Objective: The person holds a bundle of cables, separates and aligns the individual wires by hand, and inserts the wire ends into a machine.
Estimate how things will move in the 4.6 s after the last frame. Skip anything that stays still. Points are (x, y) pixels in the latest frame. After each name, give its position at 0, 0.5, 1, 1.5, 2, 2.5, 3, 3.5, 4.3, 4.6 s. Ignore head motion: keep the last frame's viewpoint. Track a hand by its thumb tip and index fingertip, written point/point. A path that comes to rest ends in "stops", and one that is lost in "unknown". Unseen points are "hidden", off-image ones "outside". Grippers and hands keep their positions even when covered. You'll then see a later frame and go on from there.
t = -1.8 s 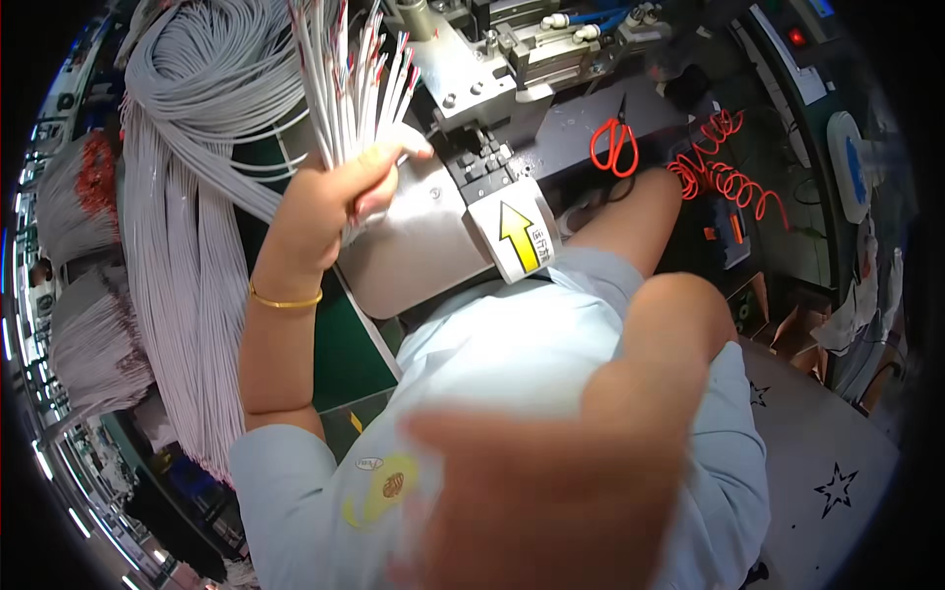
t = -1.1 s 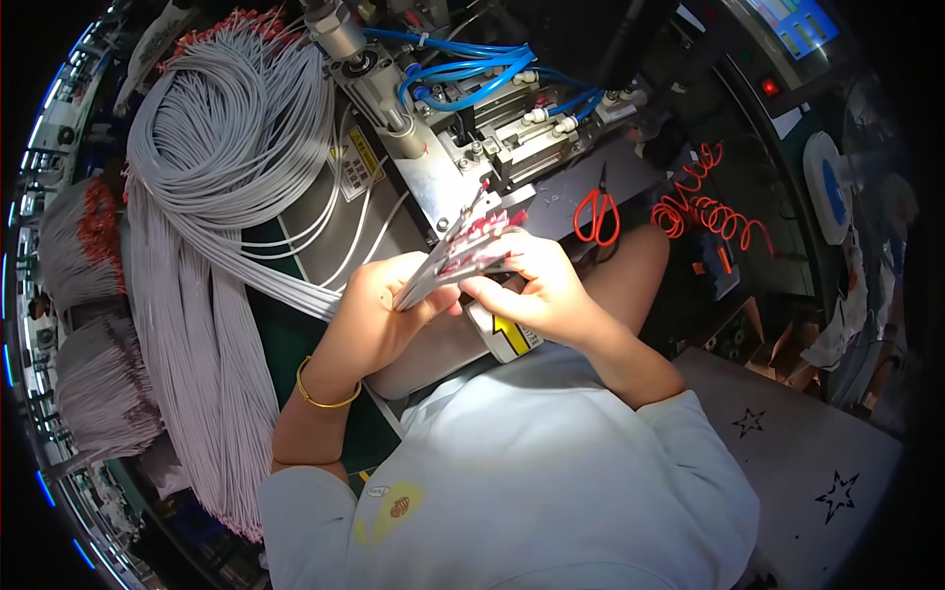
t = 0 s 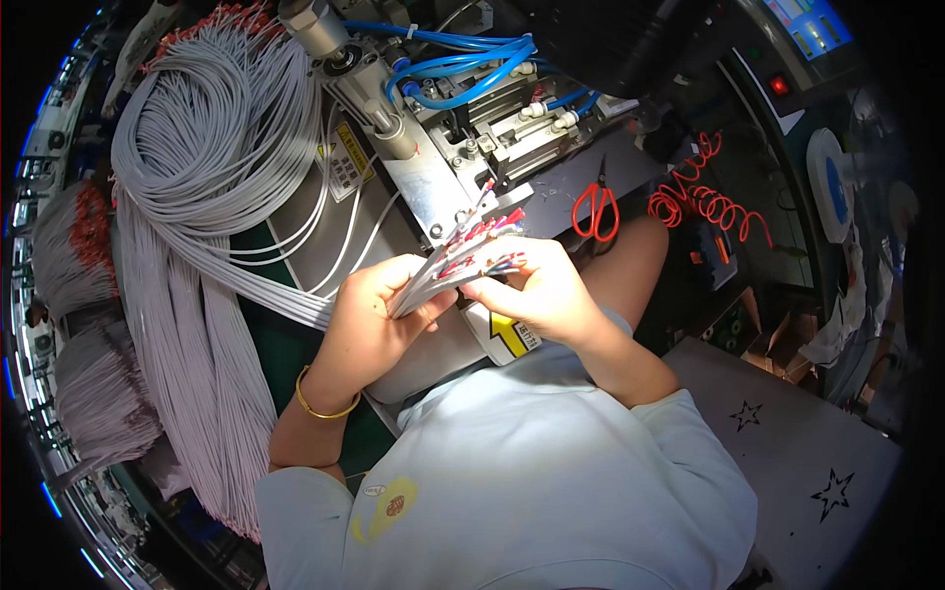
bundle of grey cables with colored wire ends: (425, 283) (426, 282) (442, 279) (441, 281) (440, 276) (418, 264) (433, 271) (432, 286) (443, 278) (471, 317)
left hand: (453, 297)/(453, 288) (439, 300)/(444, 294) (430, 298)/(432, 281) (422, 299)/(427, 278) (413, 290)/(423, 268) (446, 283)/(443, 299) (453, 282)/(453, 289) (454, 300)/(451, 285) (437, 296)/(439, 279) (443, 311)/(450, 286)
right hand: (467, 291)/(456, 273) (473, 274)/(477, 269) (500, 249)/(501, 246) (502, 249)/(498, 240) (495, 252)/(498, 251) (505, 240)/(515, 240) (474, 265)/(469, 248) (478, 288)/(468, 278) (500, 247)/(503, 245) (492, 247)/(495, 245)

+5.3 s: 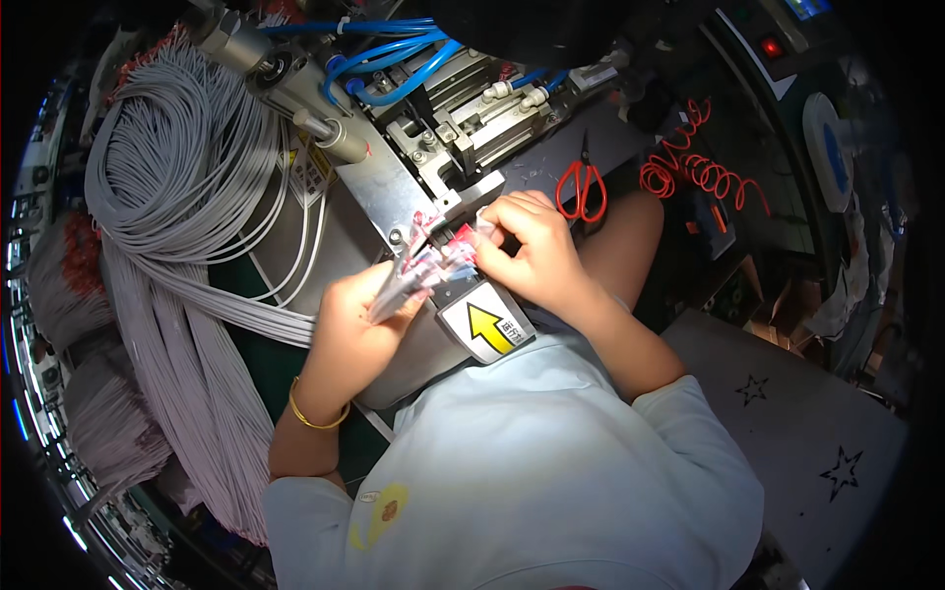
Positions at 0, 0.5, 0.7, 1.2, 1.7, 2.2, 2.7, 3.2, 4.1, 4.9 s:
bundle of grey cables with colored wire ends: (402, 291) (416, 296) (406, 295) (409, 292) (416, 281) (458, 322) (462, 321) (456, 315) (457, 313) (412, 295)
left hand: (421, 310)/(423, 286) (427, 302)/(427, 279) (438, 304)/(432, 288) (425, 300)/(420, 291) (417, 302)/(413, 291) (434, 324)/(442, 295) (434, 319)/(442, 291) (435, 315)/(443, 287) (437, 311)/(446, 283) (437, 299)/(433, 282)
right hand: (474, 243)/(486, 231) (454, 283)/(454, 270) (450, 285)/(445, 284) (460, 299)/(456, 287) (477, 234)/(482, 237) (469, 231)/(480, 238) (470, 233)/(478, 234) (474, 233)/(480, 229) (473, 236)/(476, 232) (461, 285)/(451, 264)

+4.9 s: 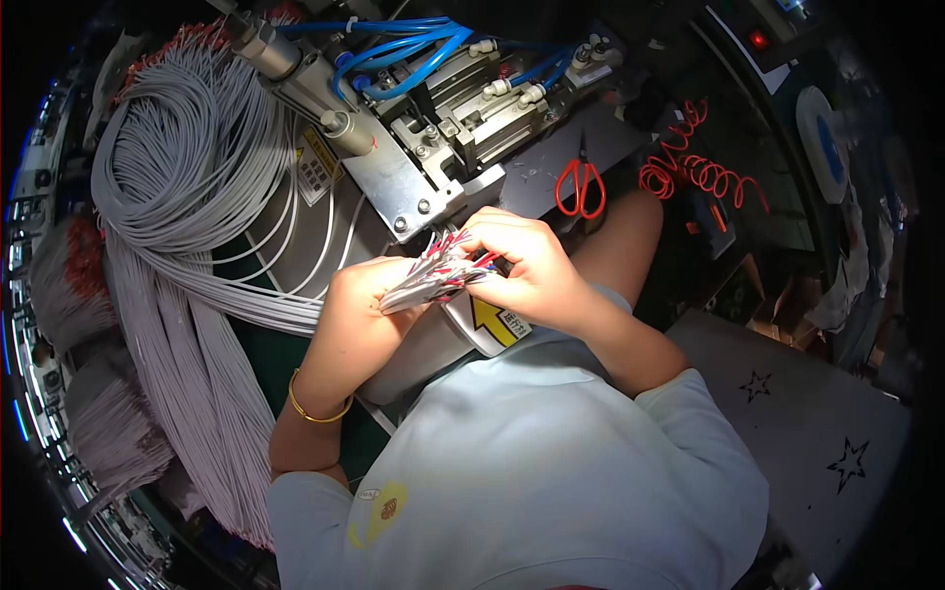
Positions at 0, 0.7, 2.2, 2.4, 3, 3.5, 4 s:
bundle of grey cables with colored wire ends: (415, 286) (408, 276) (429, 278) (450, 319) (462, 319) (459, 312) (408, 279)
left hand: (440, 290)/(436, 274) (443, 284)/(427, 281) (414, 290)/(412, 270) (431, 305)/(434, 279) (444, 314)/(445, 279) (443, 304)/(440, 283) (431, 297)/(422, 293)
right hand: (463, 276)/(453, 255) (450, 273)/(450, 260) (472, 231)/(477, 228) (469, 229)/(477, 226) (471, 228)/(478, 227) (472, 238)/(477, 239) (443, 282)/(439, 266)

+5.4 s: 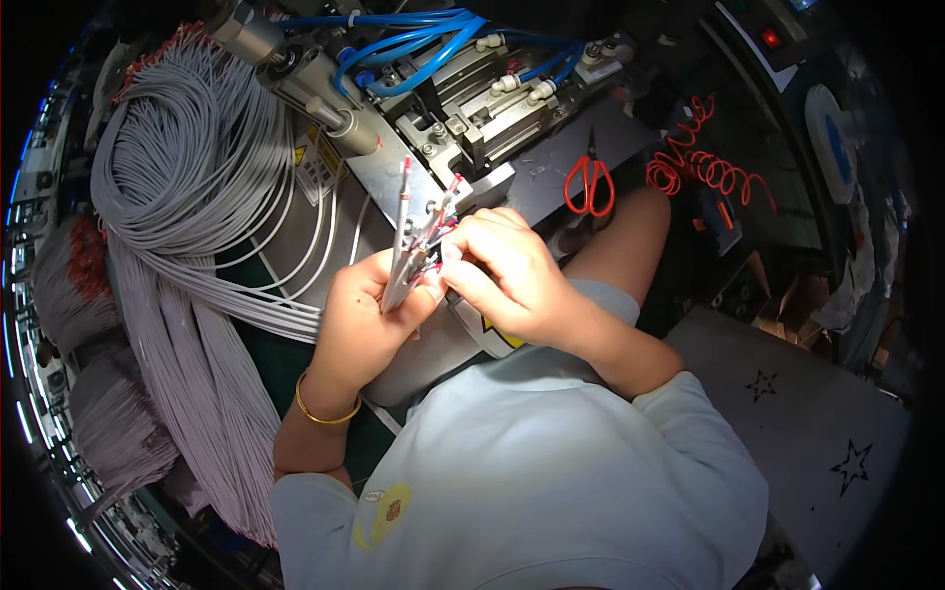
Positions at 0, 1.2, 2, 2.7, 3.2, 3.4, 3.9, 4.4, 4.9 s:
bundle of grey cables with colored wire ends: (402, 276) (431, 274) (411, 273) (401, 270) (416, 275) (418, 285) (415, 283) (402, 272) (425, 271)
left hand: (439, 278)/(432, 287) (420, 289)/(419, 274) (433, 282)/(431, 285) (426, 275)/(427, 280) (438, 284)/(435, 279) (442, 292)/(444, 280) (446, 294)/(449, 284) (426, 283)/(427, 283) (433, 284)/(429, 278)
right hand: (457, 265)/(455, 260) (489, 234)/(487, 220) (490, 231)/(493, 218) (480, 226)/(490, 220) (468, 258)/(470, 245) (458, 278)/(460, 264) (458, 281)/(459, 270) (465, 276)/(466, 271) (486, 229)/(495, 237)

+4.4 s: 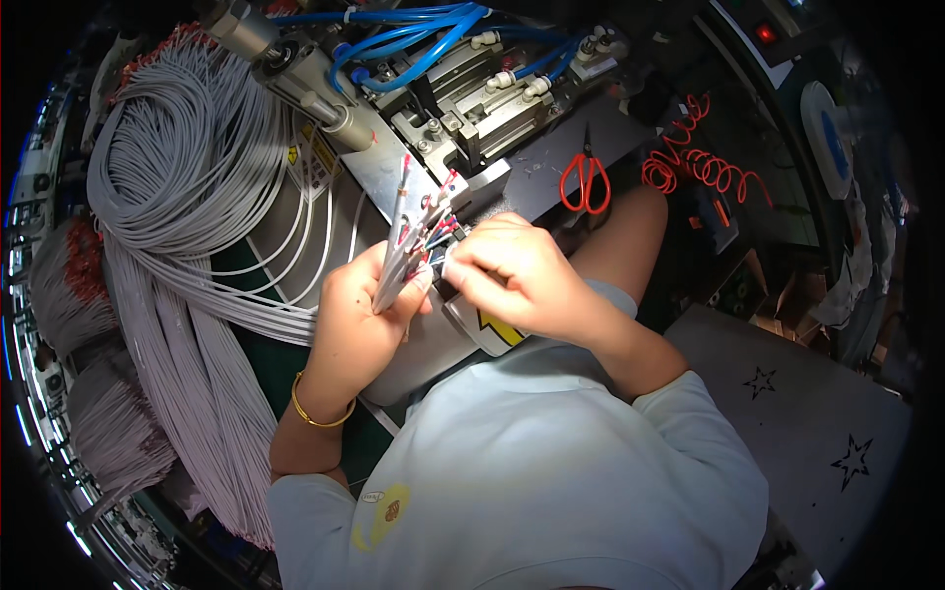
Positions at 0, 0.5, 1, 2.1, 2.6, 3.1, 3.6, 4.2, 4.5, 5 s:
bundle of grey cables with colored wire ends: (397, 271) (421, 271) (428, 271) (411, 269) (408, 281) (406, 275) (434, 293) (419, 270) (424, 275) (425, 277)
left hand: (422, 283)/(423, 282) (429, 283)/(424, 278) (418, 285)/(417, 270) (438, 302)/(429, 301) (438, 297)/(437, 287) (443, 285)/(440, 275) (441, 294)/(437, 290) (428, 286)/(423, 274) (412, 291)/(412, 268) (406, 297)/(408, 273)
right hand: (461, 275)/(463, 270) (482, 228)/(491, 236) (486, 237)/(483, 226) (458, 262)/(464, 246) (453, 283)/(459, 269) (457, 280)/(456, 271) (460, 282)/(461, 272) (482, 221)/(493, 227) (479, 227)/(477, 224) (480, 235)/(483, 231)

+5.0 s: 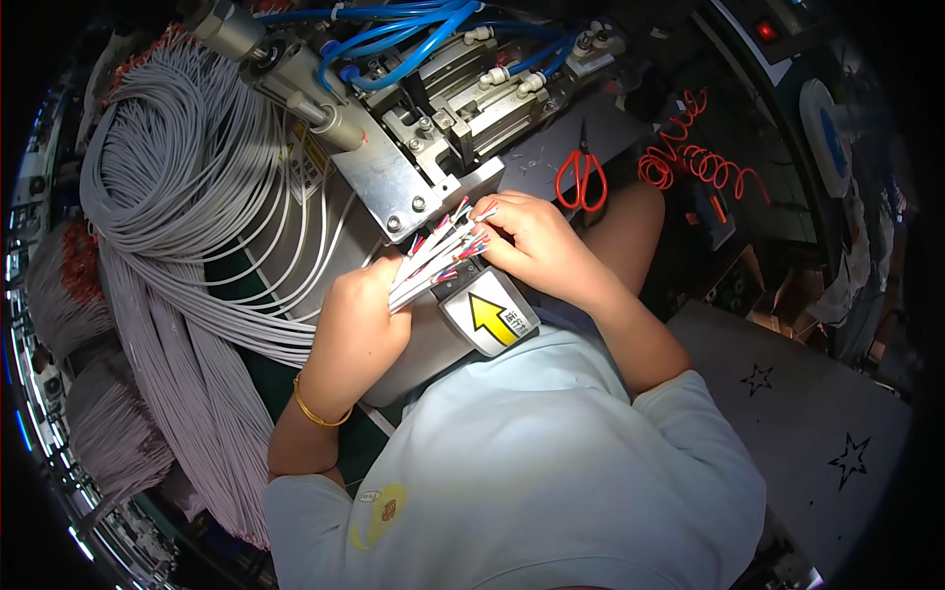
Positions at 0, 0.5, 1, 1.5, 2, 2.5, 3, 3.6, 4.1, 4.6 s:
bundle of grey cables with colored wire ends: (419, 276) (412, 275) (406, 281) (399, 279) (414, 270) (455, 321) (460, 315) (456, 309) (407, 278) (408, 291)
left hand: (401, 296)/(402, 272) (429, 299)/(427, 294) (431, 288)/(423, 271) (432, 296)/(426, 287) (418, 285)/(411, 276) (438, 321)/(440, 296) (444, 311)/(439, 290) (447, 299)/(445, 275) (439, 297)/(434, 289) (438, 299)/(430, 286)
right hand: (475, 233)/(478, 229) (449, 265)/(453, 251) (450, 283)/(442, 266) (466, 281)/(457, 268) (484, 224)/(487, 226) (472, 228)/(478, 225) (472, 225)/(478, 222) (471, 235)/(475, 237) (438, 277)/(447, 265) (454, 287)/(450, 271)

